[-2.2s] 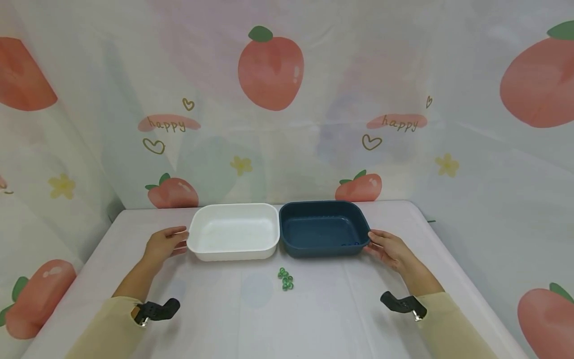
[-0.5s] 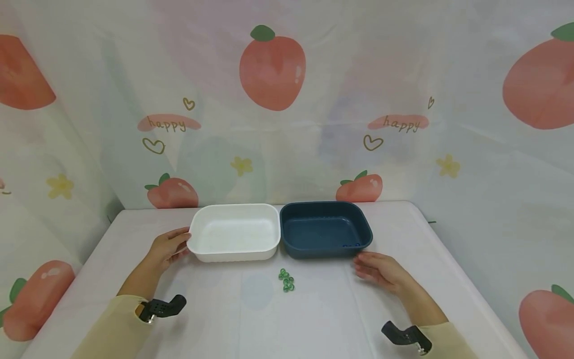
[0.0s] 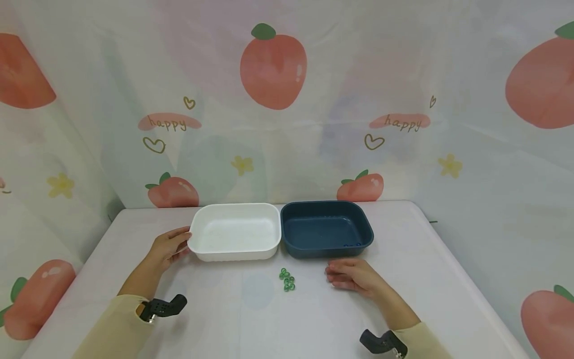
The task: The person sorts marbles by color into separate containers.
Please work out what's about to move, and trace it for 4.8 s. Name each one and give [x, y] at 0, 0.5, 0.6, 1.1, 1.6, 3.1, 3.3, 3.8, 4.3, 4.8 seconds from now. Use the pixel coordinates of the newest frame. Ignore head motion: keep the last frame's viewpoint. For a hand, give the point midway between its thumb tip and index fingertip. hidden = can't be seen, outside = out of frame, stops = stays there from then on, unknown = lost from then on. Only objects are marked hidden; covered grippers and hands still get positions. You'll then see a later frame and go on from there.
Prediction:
green glass marble: [292, 279] [292, 279] [292, 279] [292, 279] [292, 279] [291, 280] [292, 279] [293, 278] [290, 272] [283, 254]
right hand: [339, 265] [322, 269] [321, 269] [311, 271] [304, 274] [301, 276] [302, 276] [305, 274] [301, 265] [295, 248]

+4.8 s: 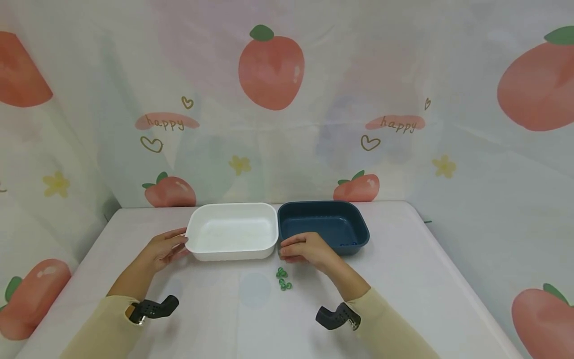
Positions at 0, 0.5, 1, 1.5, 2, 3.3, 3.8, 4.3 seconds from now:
green glass marble: [280, 253] [272, 241] hidden hidden hidden [202, 242] stops
right hand: [292, 247] [285, 236] [280, 235] [286, 247] [301, 271] [298, 284] stops

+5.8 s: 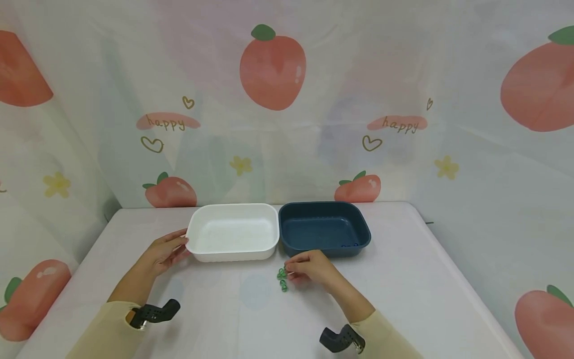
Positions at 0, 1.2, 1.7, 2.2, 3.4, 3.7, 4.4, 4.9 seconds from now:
green glass marble: [286, 269] [270, 242] [207, 228] stops
right hand: [296, 264] [280, 238] [276, 239] [280, 243] [299, 269] [298, 269] stops

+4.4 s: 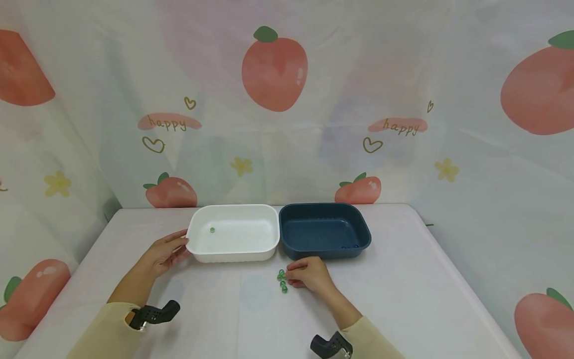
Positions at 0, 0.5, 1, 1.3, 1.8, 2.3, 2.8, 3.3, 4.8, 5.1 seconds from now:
green glass marble: [286, 276] [286, 277] [285, 276] [285, 276] [286, 276] [285, 275] [278, 265] [274, 248] [267, 243] hidden
right hand: [296, 271] [295, 271] [295, 272] [296, 272] [295, 272] [295, 270] [290, 258] [286, 242] [278, 235] [279, 236]

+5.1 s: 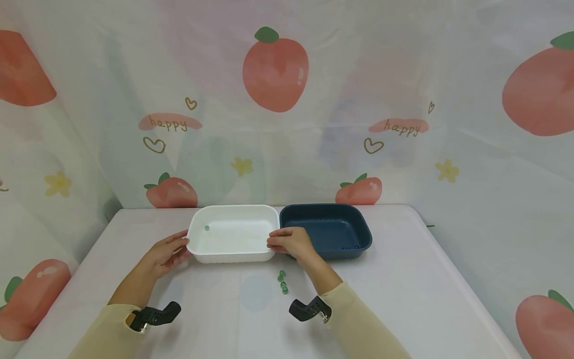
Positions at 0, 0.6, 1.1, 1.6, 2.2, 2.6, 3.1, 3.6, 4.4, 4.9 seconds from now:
green glass marble: [285, 291] [285, 291] [285, 291] [285, 291] [285, 291] [284, 291] [284, 291] [286, 290] [287, 286] [285, 279]
right hand: [279, 237] [288, 247] [297, 261] [298, 278] [296, 284] [295, 287] [295, 288] [296, 286] [297, 280] [296, 272]

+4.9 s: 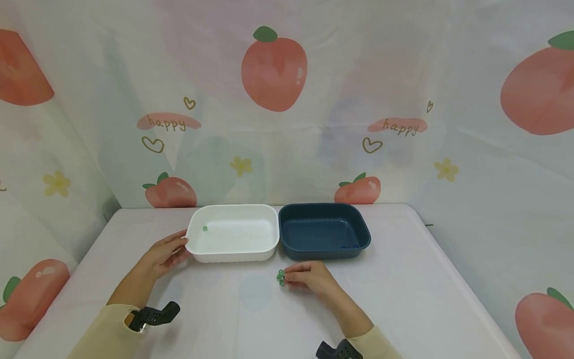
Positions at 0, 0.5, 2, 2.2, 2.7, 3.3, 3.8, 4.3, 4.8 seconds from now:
green glass marble: [284, 278] [280, 263] [268, 243] [267, 244] hidden hidden hidden [200, 252] [200, 252]
right hand: [296, 272] [293, 257] [280, 239] [279, 239] [279, 239] [286, 247] [295, 262] [296, 272] [293, 276]

